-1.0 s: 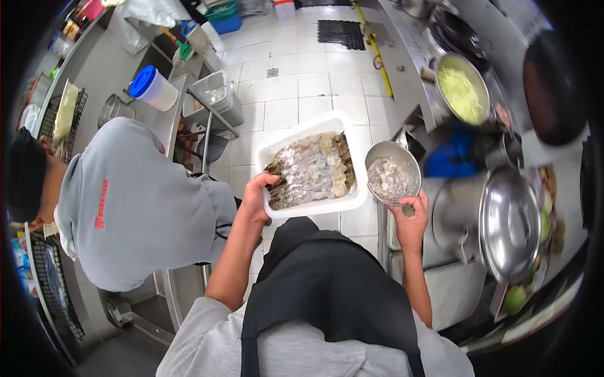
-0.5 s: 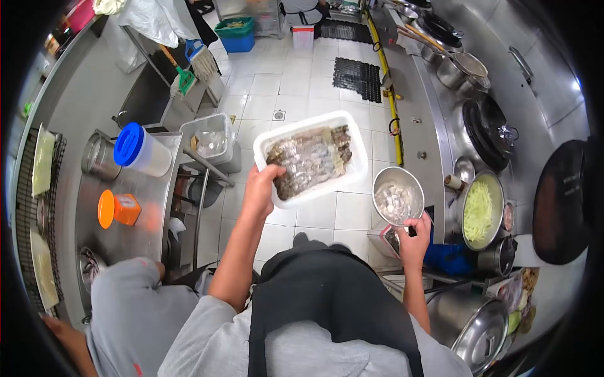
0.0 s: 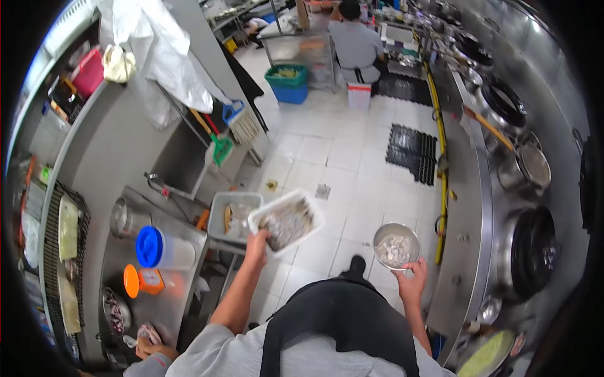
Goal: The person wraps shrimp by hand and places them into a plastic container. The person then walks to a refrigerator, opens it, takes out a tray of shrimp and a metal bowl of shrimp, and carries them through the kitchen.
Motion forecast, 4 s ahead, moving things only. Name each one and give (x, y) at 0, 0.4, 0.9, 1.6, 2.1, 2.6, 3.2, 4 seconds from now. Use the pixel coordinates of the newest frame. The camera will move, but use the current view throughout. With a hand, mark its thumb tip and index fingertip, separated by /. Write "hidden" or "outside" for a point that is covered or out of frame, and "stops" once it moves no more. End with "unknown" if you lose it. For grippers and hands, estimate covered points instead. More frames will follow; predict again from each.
white plastic tray of shrimp: (286, 222) (237, 214) (268, 97) (259, 62) (244, 38) (230, 26) (224, 27) (215, 31)
metal bowl of shrimp: (396, 247) (359, 133) (322, 72) (289, 39) (269, 32) (253, 23) (240, 23) (238, 14)
left hand: (267, 235)/(268, 230) (232, 223)/(231, 221) (259, 104)/(261, 105) (252, 64)/(253, 67) (238, 42)/(239, 43) (224, 29)/(225, 29) (216, 29)/(219, 31) (211, 31)/(212, 33)
right hand: (396, 272)/(407, 269) (367, 153)/(375, 147) (328, 83)/(333, 77) (295, 43)/(298, 40) (274, 33)/(276, 30) (258, 24)/(259, 21) (243, 22)/(243, 21) (240, 15)/(241, 14)

